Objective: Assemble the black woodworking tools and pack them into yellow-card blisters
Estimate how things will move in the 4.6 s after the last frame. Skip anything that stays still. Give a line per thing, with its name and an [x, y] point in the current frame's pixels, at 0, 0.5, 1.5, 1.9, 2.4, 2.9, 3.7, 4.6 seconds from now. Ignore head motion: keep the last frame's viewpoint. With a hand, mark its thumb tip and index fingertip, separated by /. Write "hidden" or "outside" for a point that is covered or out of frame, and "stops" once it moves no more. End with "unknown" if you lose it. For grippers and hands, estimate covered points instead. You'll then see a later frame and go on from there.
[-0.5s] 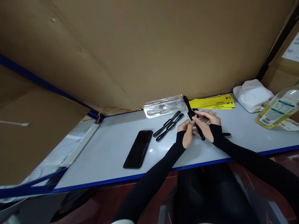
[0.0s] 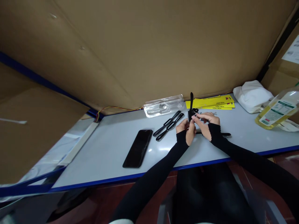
right hand: [193, 117]/[193, 116] [192, 120]/[192, 117] [198, 118]/[196, 120] [199, 118]/[197, 122] [197, 120]/[193, 120] [199, 119]/[197, 121] [199, 120]/[196, 121] [197, 123]/[194, 120]

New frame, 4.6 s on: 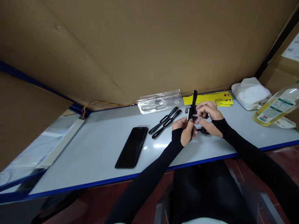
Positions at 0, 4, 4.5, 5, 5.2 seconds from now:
black two-handled spokeshave: [192, 114] [166, 121] stops
black two-handled spokeshave: [205, 131] [205, 131] [201, 122] [197, 111] [193, 112]
left hand: [197, 116]/[195, 125] [165, 120]/[164, 120] unknown
right hand: [197, 120]/[194, 116] [201, 113]/[206, 113] unknown

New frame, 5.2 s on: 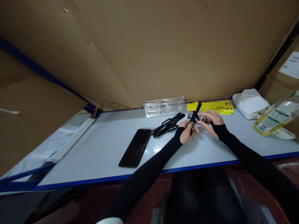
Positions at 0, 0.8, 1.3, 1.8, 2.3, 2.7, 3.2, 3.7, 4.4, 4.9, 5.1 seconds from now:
right hand: [198, 121]/[196, 119] [200, 122]/[198, 121] [201, 122]/[199, 124] [202, 122]/[200, 123] [201, 123]/[200, 121] [200, 124]/[198, 123] [199, 124]/[197, 123] [203, 124]/[200, 127] [201, 124]/[200, 128] [201, 123]/[196, 118] [200, 122]/[197, 119]

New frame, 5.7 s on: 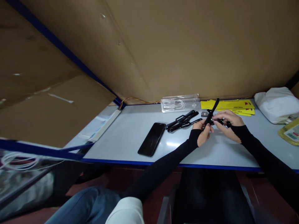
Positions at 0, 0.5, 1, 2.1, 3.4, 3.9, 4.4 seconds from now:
black two-handled spokeshave: [210, 118] [211, 119] [210, 119] [208, 117] [212, 114] [198, 116] [184, 118]
left hand: [212, 123]/[214, 123] [213, 124]/[216, 122] [212, 123]/[214, 124] [213, 122]/[211, 125] [220, 123]/[219, 114] unknown
right hand: [216, 121]/[213, 119] [214, 122]/[214, 118] [214, 120]/[212, 113] [212, 123]/[209, 119] unknown

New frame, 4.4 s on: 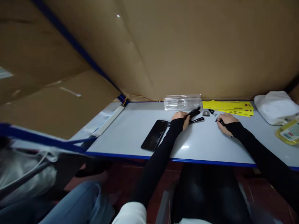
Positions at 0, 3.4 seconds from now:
right hand: [218, 122]/[218, 122] [209, 115]/[211, 114]

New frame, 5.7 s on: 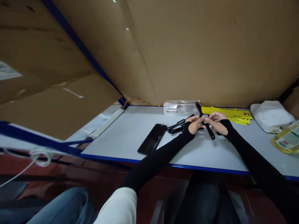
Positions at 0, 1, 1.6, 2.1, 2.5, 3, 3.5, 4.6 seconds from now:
small silver blade: [206, 118] [203, 117] [202, 119] [203, 120] [203, 123] [203, 123] [206, 126] hidden
small black cap plate: hidden hidden hidden hidden [219, 126] [217, 126] [210, 120] [207, 125]
left hand: [208, 115]/[204, 118] [206, 116]/[199, 119] [204, 117]/[196, 120] [203, 117]/[196, 120] [203, 120]/[198, 122] [203, 120]/[199, 122] [206, 121]/[201, 123] [207, 121]/[201, 125]

